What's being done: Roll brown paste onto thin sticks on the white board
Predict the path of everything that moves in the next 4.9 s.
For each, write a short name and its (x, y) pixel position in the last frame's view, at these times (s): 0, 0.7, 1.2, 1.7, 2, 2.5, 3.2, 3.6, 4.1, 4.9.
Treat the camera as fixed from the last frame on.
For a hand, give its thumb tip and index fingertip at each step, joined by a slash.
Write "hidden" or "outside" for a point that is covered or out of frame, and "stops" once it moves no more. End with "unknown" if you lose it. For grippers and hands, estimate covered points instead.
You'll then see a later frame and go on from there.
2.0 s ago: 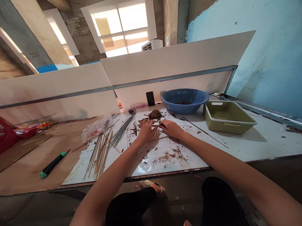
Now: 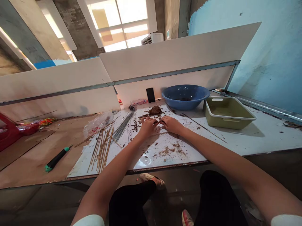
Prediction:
left hand: (158, 123)/(158, 124) (152, 121)/(154, 125) (156, 123)/(157, 125) (154, 122)/(156, 124) (154, 122)/(156, 123) (156, 123)/(157, 123) (153, 123)/(155, 124) (152, 122)/(155, 121) (150, 121)/(153, 116) (154, 122)/(154, 123)

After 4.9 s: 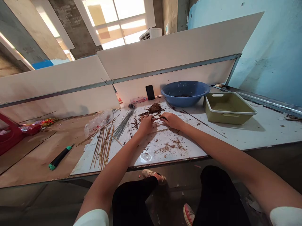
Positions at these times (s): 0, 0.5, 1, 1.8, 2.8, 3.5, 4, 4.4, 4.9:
left hand: (153, 119)/(154, 121) (154, 119)/(154, 122) (152, 119)/(155, 120) (151, 118)/(154, 115) (151, 120)/(154, 116) (150, 120)/(154, 117) (151, 119)/(155, 115) (151, 118)/(155, 114) (145, 118)/(148, 113)

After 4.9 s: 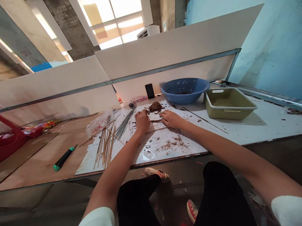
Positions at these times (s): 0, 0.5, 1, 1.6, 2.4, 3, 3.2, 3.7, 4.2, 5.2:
thin stick coated with brown paste: (156, 121) (154, 123) (153, 122) (154, 124) (151, 123) (151, 124) (152, 127) (151, 126) (150, 124) (156, 119)
left hand: (146, 116)/(148, 111) (144, 116)/(146, 112) (144, 116)/(146, 112) (144, 116)/(147, 113) (142, 116)/(145, 114) (142, 116)/(145, 114) (143, 116)/(147, 114) (141, 117)/(145, 115) (141, 117)/(145, 115) (156, 120)/(155, 118)
right hand: (161, 120)/(158, 118) (158, 122)/(155, 123) (150, 123)/(152, 116) (150, 127)/(150, 119) (149, 124)/(152, 116) (150, 125)/(151, 118) (154, 134)/(153, 124) (152, 131)/(149, 124) (147, 124)/(147, 117) (161, 118)/(159, 118)

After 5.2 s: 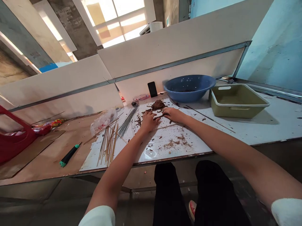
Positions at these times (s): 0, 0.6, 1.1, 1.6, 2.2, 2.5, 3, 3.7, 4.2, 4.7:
left hand: (158, 118)/(157, 116) (155, 117)/(157, 116) (155, 116)/(156, 115) (155, 116)/(157, 117) (155, 116)/(157, 117) (156, 116)/(157, 116) (156, 116)/(157, 117) (155, 116)/(156, 112) (154, 115)/(155, 110) (161, 118)/(162, 118)

